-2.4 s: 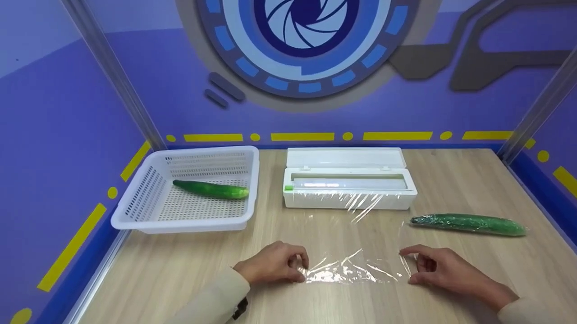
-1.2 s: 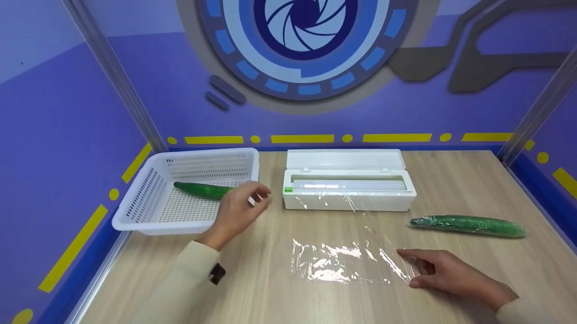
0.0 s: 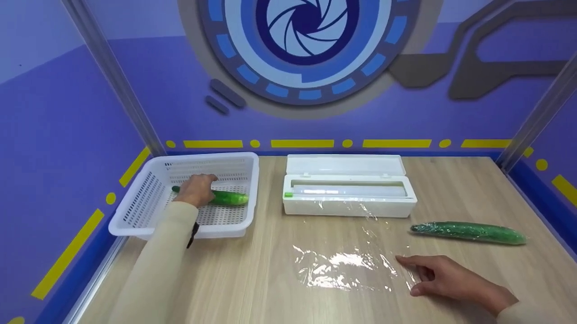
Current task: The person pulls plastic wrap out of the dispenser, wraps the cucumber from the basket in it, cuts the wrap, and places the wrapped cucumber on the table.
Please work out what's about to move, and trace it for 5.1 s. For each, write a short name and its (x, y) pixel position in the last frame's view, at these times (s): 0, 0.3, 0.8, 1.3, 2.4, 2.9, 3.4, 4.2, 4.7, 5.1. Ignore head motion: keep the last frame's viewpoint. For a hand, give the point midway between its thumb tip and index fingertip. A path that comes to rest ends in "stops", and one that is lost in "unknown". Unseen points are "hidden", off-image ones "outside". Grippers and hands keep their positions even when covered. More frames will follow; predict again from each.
green cucumber with a pale tip: (211, 196) (211, 196) (206, 202) (204, 204) (250, 180) (305, 213) (339, 239) (356, 260) stops
left hand: (219, 190) (220, 198) (220, 205) (220, 206) (268, 178) (322, 215) (357, 246) (374, 264) stops
right hand: (405, 276) (405, 276) (404, 276) (405, 275) (404, 275) (405, 275) (406, 275) (405, 275) (406, 273) (419, 265)

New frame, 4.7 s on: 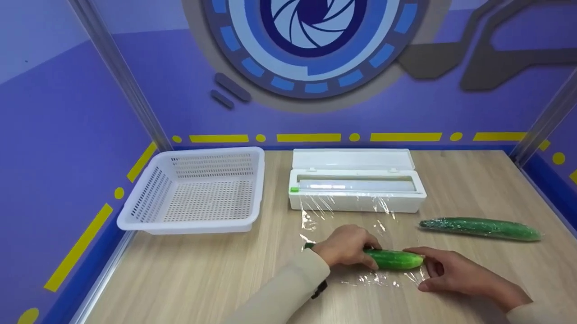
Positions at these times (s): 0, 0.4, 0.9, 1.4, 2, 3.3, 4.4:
right hand: (415, 270) (428, 262) (431, 291) (431, 288) (429, 286) (421, 276) (424, 253)

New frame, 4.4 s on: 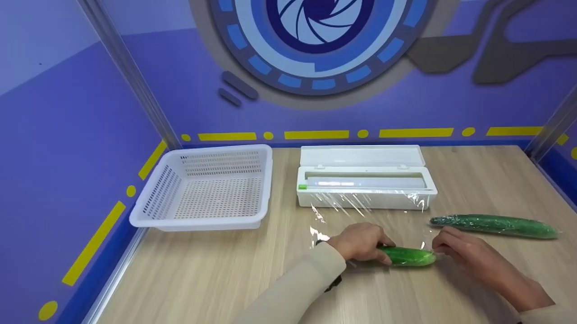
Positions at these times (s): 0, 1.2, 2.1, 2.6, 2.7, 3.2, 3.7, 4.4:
left hand: (395, 259) (395, 258) (394, 255) (355, 237) (345, 245) (321, 273) (318, 261) (323, 253)
right hand: (434, 250) (425, 248) (426, 262) stops

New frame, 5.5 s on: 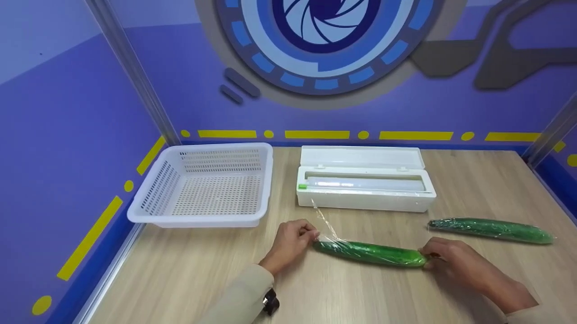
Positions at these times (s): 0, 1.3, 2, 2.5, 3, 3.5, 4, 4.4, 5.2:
green cucumber with a pale tip: (371, 253) (370, 252) (371, 248) (372, 245) (369, 242) (370, 243) (370, 237) (369, 235) (369, 232)
clear plastic wrap sheet: (369, 233) (369, 233) (369, 230) (369, 229) (368, 226) (368, 226) (368, 223) stops
left hand: (321, 237) (321, 244) (329, 249) (328, 245) (329, 245) (328, 243) (328, 238) stops
right hand: (424, 264) (423, 264) (418, 261) (419, 254) (417, 250) (418, 252) (415, 249) (415, 244) (414, 239)

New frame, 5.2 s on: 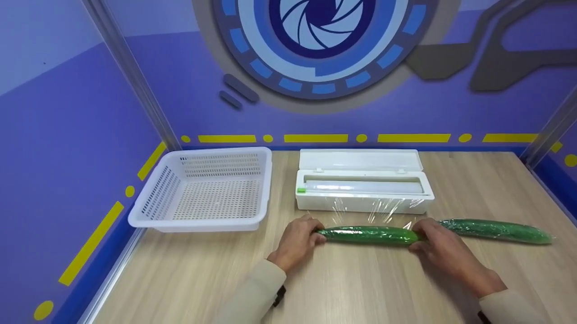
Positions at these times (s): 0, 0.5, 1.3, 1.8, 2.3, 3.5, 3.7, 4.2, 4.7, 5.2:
left hand: (328, 236) (327, 232) (324, 230) (320, 222) (312, 207) (308, 192) stops

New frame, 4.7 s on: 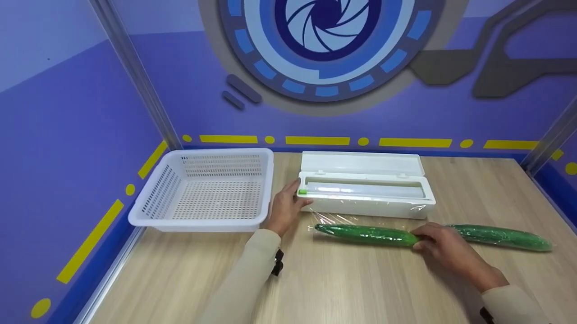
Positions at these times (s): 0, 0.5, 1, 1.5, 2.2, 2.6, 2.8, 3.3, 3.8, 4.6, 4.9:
right hand: (413, 242) (412, 242) (407, 226) (388, 210) (353, 195) (332, 192) (323, 192) (313, 194) (307, 195) (311, 196) (312, 196)

